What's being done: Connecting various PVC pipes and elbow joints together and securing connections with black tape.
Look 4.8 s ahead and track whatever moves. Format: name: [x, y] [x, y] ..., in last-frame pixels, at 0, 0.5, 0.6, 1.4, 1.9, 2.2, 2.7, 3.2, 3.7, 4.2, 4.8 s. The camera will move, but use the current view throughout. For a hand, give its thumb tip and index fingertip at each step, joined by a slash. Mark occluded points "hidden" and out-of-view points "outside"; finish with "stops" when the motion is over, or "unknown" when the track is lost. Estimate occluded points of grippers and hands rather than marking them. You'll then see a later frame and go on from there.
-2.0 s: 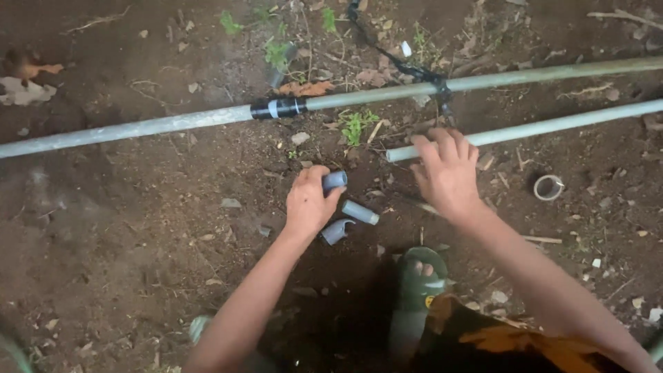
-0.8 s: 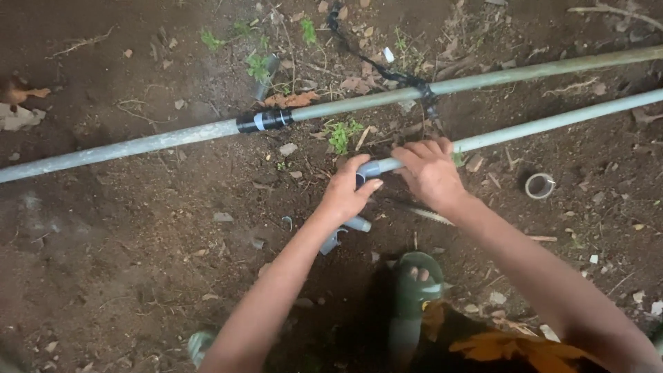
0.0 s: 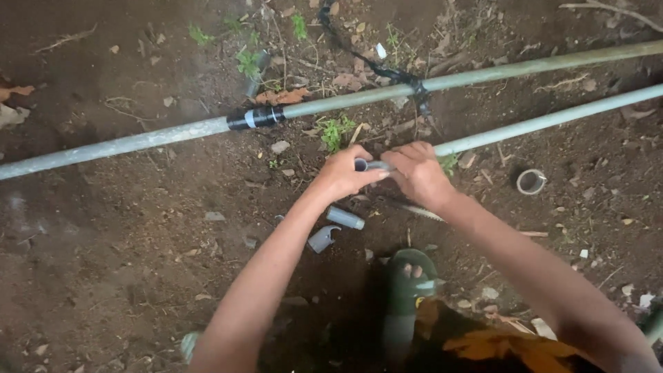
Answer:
gray PVC elbow joint: [370, 166] [364, 172] [365, 171] [364, 169] [345, 157] [334, 151] [335, 153] [329, 149] [333, 154] stops
long pale blue PVC pipe: [523, 127] [517, 135] [515, 136] [542, 129] [575, 115] [563, 112] [543, 114] [464, 124] [486, 126] [479, 125] [479, 125]
left hand: [383, 180]/[369, 164] [384, 176]/[369, 168] [385, 175]/[371, 173] [376, 186]/[361, 163] [359, 171]/[342, 147] [347, 164]/[329, 141] [334, 166]/[317, 139] [321, 189]/[313, 184] [338, 165]/[324, 140] [340, 168]/[327, 144] [342, 162]/[327, 145]
right hand: [385, 174]/[382, 160] [381, 180]/[384, 164] [381, 182]/[384, 168] [377, 181]/[380, 164] [365, 163]/[367, 154] [354, 163]/[354, 150] [363, 167]/[365, 146] [367, 160]/[368, 140] [358, 165]/[358, 147] stops

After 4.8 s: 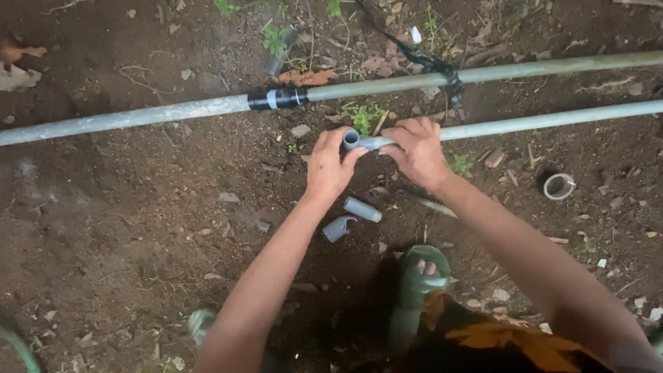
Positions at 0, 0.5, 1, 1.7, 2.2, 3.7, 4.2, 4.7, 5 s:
gray PVC elbow joint: [356, 141] [356, 143] [358, 142] [364, 141] [363, 148] [330, 179] [337, 162] [347, 200] [344, 205]
short straight gray PVC coupling: [363, 209] [363, 209] [363, 209] [363, 209] [363, 209] [360, 225] [356, 232] [356, 232] [366, 239]
broken gray PVC fitting: [337, 228] [337, 228] [337, 228] [337, 228] [337, 228] [335, 234] [335, 242] stops
long pale blue PVC pipe: [520, 123] [522, 123] [525, 124] [529, 129] [532, 132] [505, 131] [510, 128] stops
left hand: [364, 150]/[349, 130] [365, 155]/[351, 132] [369, 147]/[353, 132] [376, 136]/[354, 132] [372, 127]/[349, 140] [332, 193]/[332, 172] [345, 176]/[339, 153] [353, 220]/[349, 198] [363, 229]/[363, 221]
right hand: [379, 150]/[383, 133] [379, 151]/[384, 133] [382, 153]/[386, 133] [385, 147]/[393, 140] [382, 149]/[390, 145] [367, 241]/[373, 224] [400, 164]/[396, 131] [402, 153]/[399, 135] [403, 156]/[399, 134]

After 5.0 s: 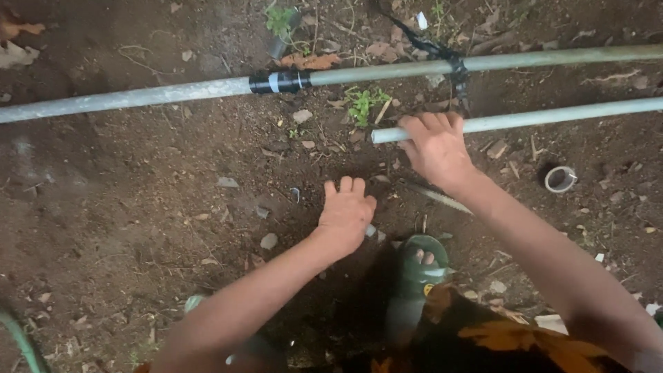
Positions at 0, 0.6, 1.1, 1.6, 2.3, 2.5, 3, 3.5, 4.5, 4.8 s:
short straight gray PVC coupling: [368, 228] [355, 156] [352, 144] [355, 142] [359, 145] [359, 144] [357, 139] [345, 143] [347, 176] [357, 175]
long pale blue PVC pipe: [518, 119] [524, 121] [536, 120] [539, 119] [541, 118] [541, 119] [541, 117] [536, 118] [506, 122] [506, 122]
left hand: [364, 219]/[365, 210] [365, 170]/[353, 147] [352, 145]/[348, 132] [357, 141]/[348, 130] [356, 130]/[354, 141] [356, 126]/[353, 141] [358, 130]/[356, 136] [338, 122]/[344, 138] [351, 151]/[359, 173] [354, 153]/[360, 169]
right hand: [407, 146]/[404, 123] [404, 147]/[403, 128] [402, 149]/[400, 128] [399, 150]/[397, 130] [398, 150]/[396, 131] [399, 150]/[396, 130] [399, 146]/[396, 130] [398, 149]/[397, 132] [369, 199]/[367, 158] [367, 194]/[365, 164]

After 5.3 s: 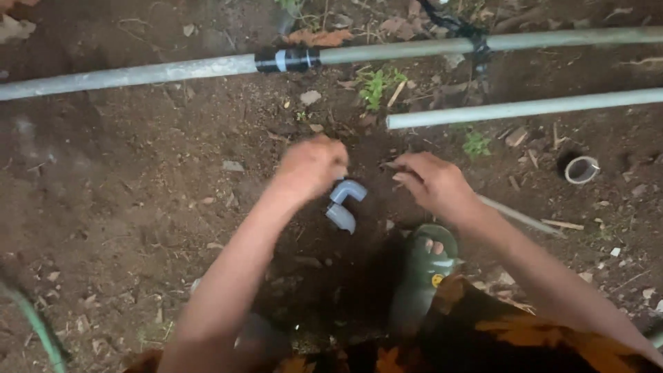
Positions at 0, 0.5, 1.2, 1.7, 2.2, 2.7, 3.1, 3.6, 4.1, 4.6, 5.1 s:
gray PVC elbow joint: [348, 190] [360, 186] [366, 127] [363, 123] [372, 123] [374, 124] [385, 122] [387, 129] stops
short straight gray PVC coupling: [338, 173] [314, 170] [314, 170] [314, 170] [314, 170] [314, 170] [314, 170] [314, 170] [314, 170] [314, 170] [330, 167]
long pale blue PVC pipe: [524, 109] [524, 109] [547, 104] [555, 105] [555, 105] [558, 106] [560, 110] [560, 115] [562, 114] [552, 112] [524, 115]
left hand: [345, 171]/[343, 166] [355, 193]/[353, 177] [366, 122]/[365, 117] [369, 129]/[357, 113] [382, 130]/[370, 111] [383, 137]/[372, 121] [390, 133]/[378, 118] [395, 129]/[383, 131] [393, 141]/[379, 115] [394, 144]/[382, 115] [334, 185]/[333, 159]
right hand: [394, 175]/[394, 160] [388, 186]/[389, 170] [416, 135]/[416, 109] [415, 130]/[417, 110] [416, 131]/[415, 112] [417, 128]/[415, 113] [414, 132]/[414, 120] [415, 137]/[413, 127] [408, 140]/[409, 126] [413, 133]/[410, 125] [492, 213]/[495, 196]

